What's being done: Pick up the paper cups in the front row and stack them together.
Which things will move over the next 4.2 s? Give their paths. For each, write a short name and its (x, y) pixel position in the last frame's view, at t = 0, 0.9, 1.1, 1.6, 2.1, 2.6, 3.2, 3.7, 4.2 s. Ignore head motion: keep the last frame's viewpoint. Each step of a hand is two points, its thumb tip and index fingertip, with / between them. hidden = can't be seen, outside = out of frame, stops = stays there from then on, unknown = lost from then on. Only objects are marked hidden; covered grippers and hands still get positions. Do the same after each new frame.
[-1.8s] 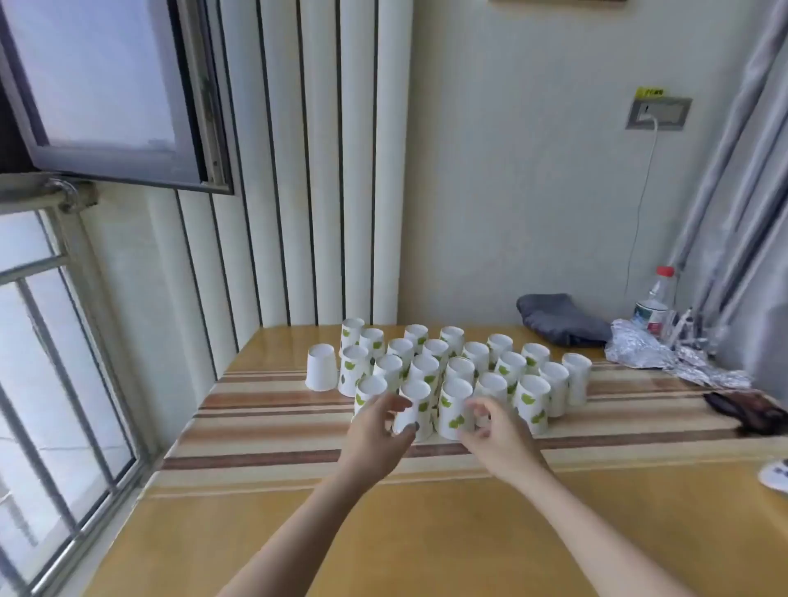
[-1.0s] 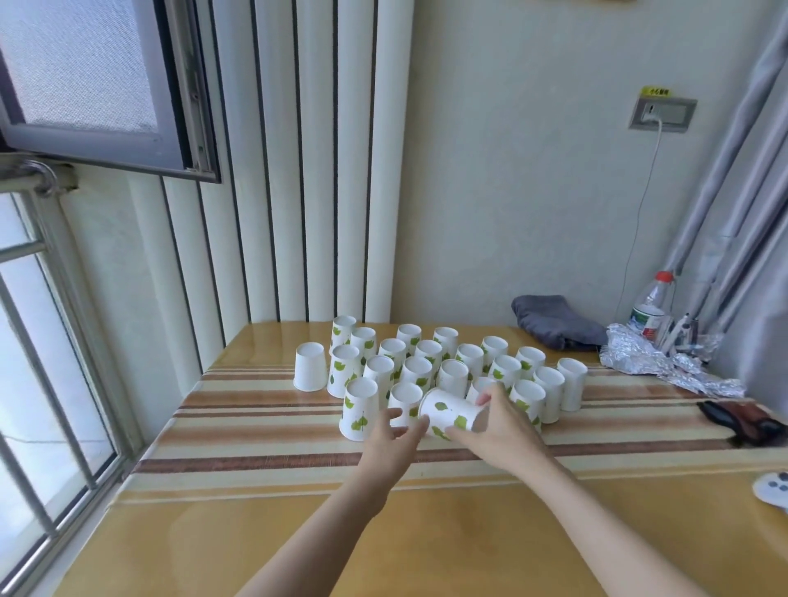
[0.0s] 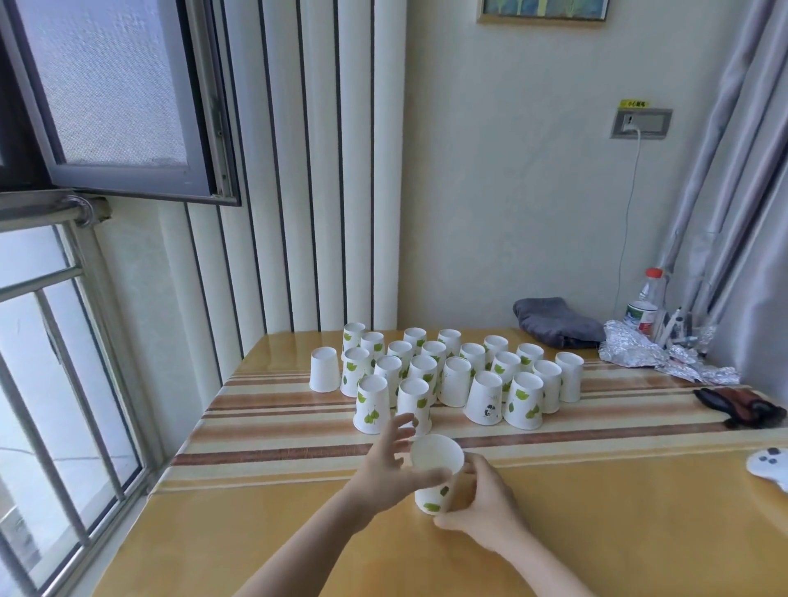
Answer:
leaf-print paper cup: (372, 404) (369, 402) (356, 375) (421, 384) (433, 412) (435, 456) hidden hidden hidden
panda-print paper cup: (485, 399) (481, 399) (479, 384) (486, 401) (507, 423) (462, 403) (438, 456) stops
left hand: (449, 472)/(420, 416) (379, 403)/(358, 374) (365, 382)/(332, 367) (419, 386)/(428, 394) (450, 441)/(416, 378) (435, 482)/(406, 413) (441, 495)/(419, 423) (413, 389)/(409, 354) (417, 411)/(401, 376)
right hand: (437, 519)/(449, 460) (471, 394)/(478, 366) (472, 383)/(487, 359) (492, 396)/(484, 406) (483, 432)/(513, 389) (441, 438)/(472, 372) (426, 463)/(447, 413) (511, 390)/(516, 359) (515, 396)/(533, 376)

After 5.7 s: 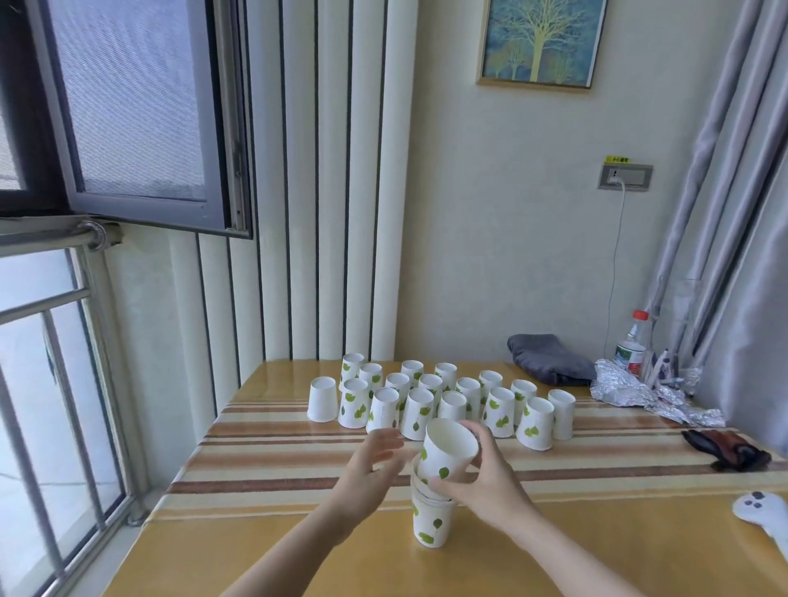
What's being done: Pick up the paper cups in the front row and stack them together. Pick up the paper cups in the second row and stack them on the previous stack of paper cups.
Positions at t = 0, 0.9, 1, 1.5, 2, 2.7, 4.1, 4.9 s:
leaf-print paper cup: (446, 452) (437, 494) (437, 494) (437, 494) (437, 494) hidden hidden hidden
leaf-print paper cup: (383, 410) (383, 410) (388, 411) (388, 414) (385, 419) (429, 410) (441, 468) (441, 468)
panda-print paper cup: (452, 407) (452, 407) (450, 410) (461, 416) (496, 423) (436, 478) hidden hidden
leaf-print paper cup: (355, 402) (355, 402) (355, 402) (355, 402) (355, 402) (355, 402) (357, 408) (432, 405)
leaf-print paper cup: (417, 414) (417, 414) (417, 414) (417, 414) (417, 414) hidden (420, 413) (506, 375)
left hand: (402, 453)/(402, 432) (391, 415)/(387, 377) (392, 418)/(394, 379) (398, 419)/(386, 388) (389, 428)/(375, 393) (439, 447)/(430, 398) (350, 402)/(357, 370) (457, 427)/(429, 369)
right hand: (425, 488)/(450, 425) (459, 407)/(459, 375) (452, 407)/(454, 374) (456, 419)/(478, 395) (483, 420)/(499, 395) (440, 447)/(457, 396) (416, 413)/(430, 391) (490, 383)/(518, 343)

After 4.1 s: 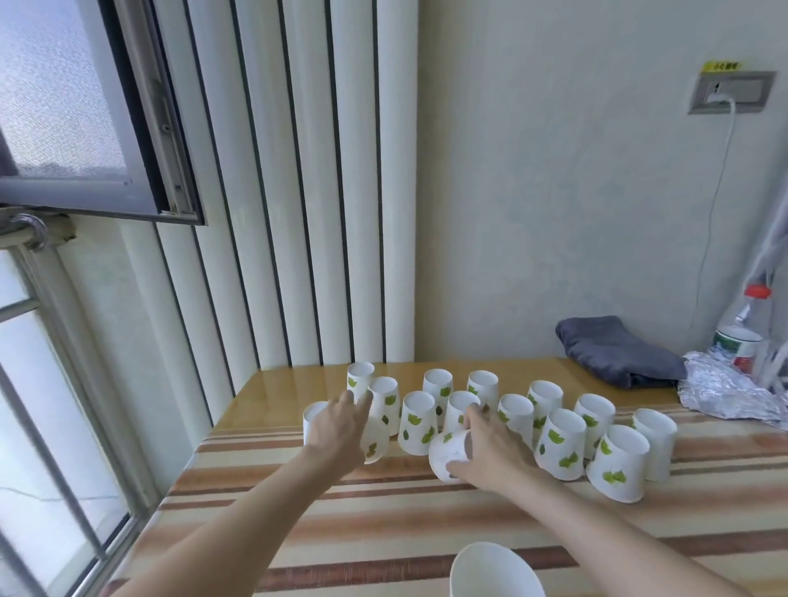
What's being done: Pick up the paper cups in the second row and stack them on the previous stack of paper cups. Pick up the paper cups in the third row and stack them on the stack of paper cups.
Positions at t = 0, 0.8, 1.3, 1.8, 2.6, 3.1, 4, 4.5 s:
leaf-print paper cup: (368, 439) (476, 489) (493, 567) hidden hidden hidden hidden hidden
leaf-print paper cup: (452, 455) (610, 451) (552, 474) (492, 572) (492, 572) (492, 572) hidden hidden
plain white paper cup: (315, 420) (315, 420) (315, 420) (315, 420) (330, 432) (347, 410) (497, 560) hidden
leaf-print paper cup: (560, 443) (560, 443) (560, 443) (560, 443) (559, 445) (556, 442) (611, 499) (510, 543)
left hand: (355, 443)/(362, 396) (533, 584)/(468, 448) outside/(469, 496) (345, 547)/(340, 485) (341, 444)/(332, 396) (362, 400)/(333, 404) outside/(493, 476) (478, 496)/(494, 478)
right hand: (447, 462)/(465, 426) (600, 503)/(649, 408) (536, 547)/(579, 428) outside/(506, 488) (549, 439)/(547, 392) (554, 440)/(586, 417) (596, 575)/(607, 472) outside/(512, 488)

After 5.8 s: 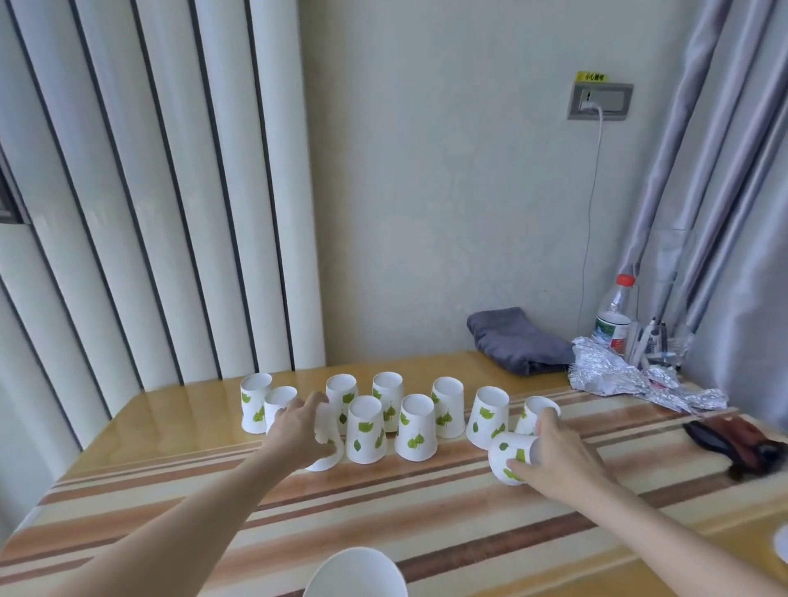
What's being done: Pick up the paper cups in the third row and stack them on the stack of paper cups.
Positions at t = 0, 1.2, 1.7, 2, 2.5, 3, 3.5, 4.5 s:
leaf-print paper cup: (323, 439) outside hidden hidden hidden hidden hidden hidden
leaf-print paper cup: (515, 458) (453, 447) (367, 564) (367, 564) (367, 564) (367, 564) (367, 564) hidden
leaf-print paper cup: (281, 406) (281, 406) (281, 406) (281, 406) (290, 424) (257, 423) (272, 496) hidden
leaf-print paper cup: (416, 427) (416, 427) (416, 427) (416, 427) (412, 427) (430, 428) (529, 527) outside
left hand: (335, 447)/(323, 400) outside/(334, 511) (265, 547)/(274, 508) (271, 449)/(261, 416) (289, 431)/(297, 385) (268, 441)/(230, 434) (300, 571)/(248, 428) (317, 521)/(377, 510)
right hand: (507, 459)/(538, 427) (417, 542)/(474, 418) outside/(378, 476) (436, 457)/(447, 420) (412, 442)/(405, 394) (425, 424)/(461, 409) (536, 537)/(507, 499) outside/(356, 500)

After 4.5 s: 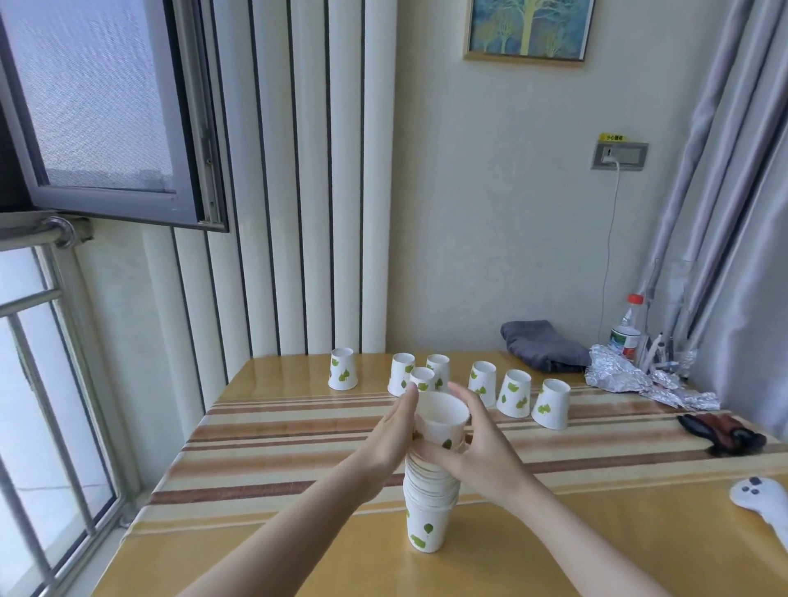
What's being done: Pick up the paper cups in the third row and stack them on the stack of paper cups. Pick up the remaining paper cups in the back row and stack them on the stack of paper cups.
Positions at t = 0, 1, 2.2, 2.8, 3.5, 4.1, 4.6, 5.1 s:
leaf-print paper cup: (342, 368) (345, 371) (434, 397) (431, 440) hidden hidden hidden hidden
leaf-print paper cup: (422, 379) (422, 379) (550, 405) (444, 397) (432, 438) (432, 438) (432, 438) hidden
leaf-print paper cup: (401, 374) (401, 374) (401, 374) (401, 374) (401, 374) (387, 365) (397, 346) (438, 400)
leaf-print paper cup: (438, 370) (438, 370) (438, 370) (438, 370) (438, 370) (434, 377) (508, 384) (526, 368)
left hand: (420, 385)/(445, 397) (362, 366)/(352, 337) (462, 432)/(431, 363) (411, 421)/(398, 381) (406, 370)/(403, 340) (393, 379)/(374, 362) (411, 353)/(386, 324) (456, 428)/(437, 364)
right hand: (411, 444)/(437, 382) (425, 382)/(426, 358) (532, 415)/(557, 377) (425, 414)/(453, 354) (452, 364)/(457, 345) (436, 379)/(442, 357) (511, 371)/(507, 386) (511, 380)/(535, 344)

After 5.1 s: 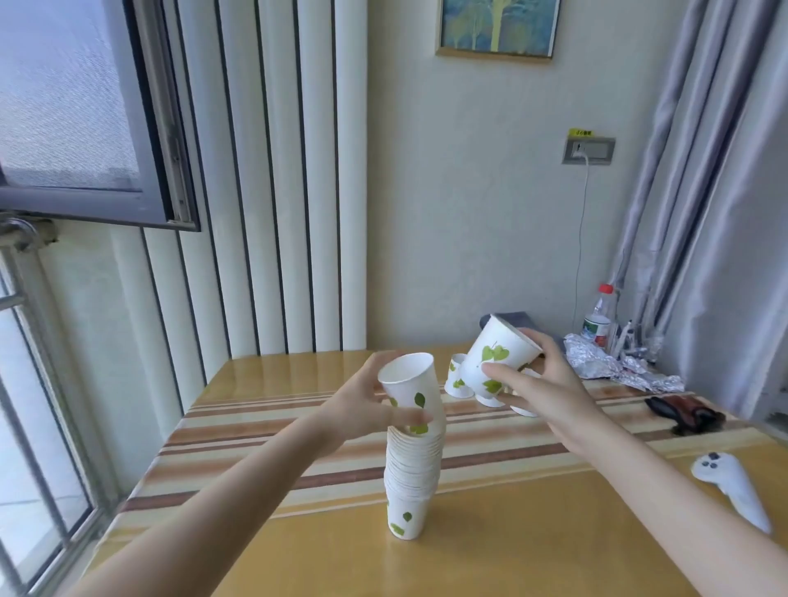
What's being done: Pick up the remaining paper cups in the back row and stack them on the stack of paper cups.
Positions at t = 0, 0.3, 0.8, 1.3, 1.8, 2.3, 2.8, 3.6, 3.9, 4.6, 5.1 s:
leaf-print paper cup: (412, 391) (393, 396) (410, 418) hidden hidden hidden hidden hidden hidden hidden hidden
leaf-print paper cup: (497, 357) (452, 341) (416, 379) (418, 390) (407, 417) (407, 417) hidden hidden hidden hidden hidden
leaf-print paper cup: (458, 375) (458, 375) (458, 375) (458, 375) (458, 375) (458, 375) (441, 370) (403, 366) (403, 372) (410, 412) hidden
leaf-print paper cup: (529, 388) (529, 388) (529, 388) (529, 388) (529, 388) (526, 391) (544, 399) (484, 350) (472, 342) (436, 345) (411, 407)
left hand: (430, 417)/(411, 356) (414, 405)/(397, 361) (379, 363)/(390, 369) (390, 378)/(421, 393) (390, 375)/(402, 374) (453, 368)/(459, 338) (440, 380)/(430, 354) (423, 401)/(406, 350) (423, 412)/(405, 357) (395, 355)/(398, 361) (376, 346)/(398, 356)
right hand: (482, 369)/(505, 333) (435, 353)/(463, 312) (406, 403)/(425, 355) (397, 418)/(403, 391) (431, 374)/(423, 380) (512, 380)/(526, 355) (524, 387)/(553, 380) (464, 356)/(487, 323) (452, 347)/(483, 305) (414, 360)/(445, 306) (454, 343)/(459, 334)

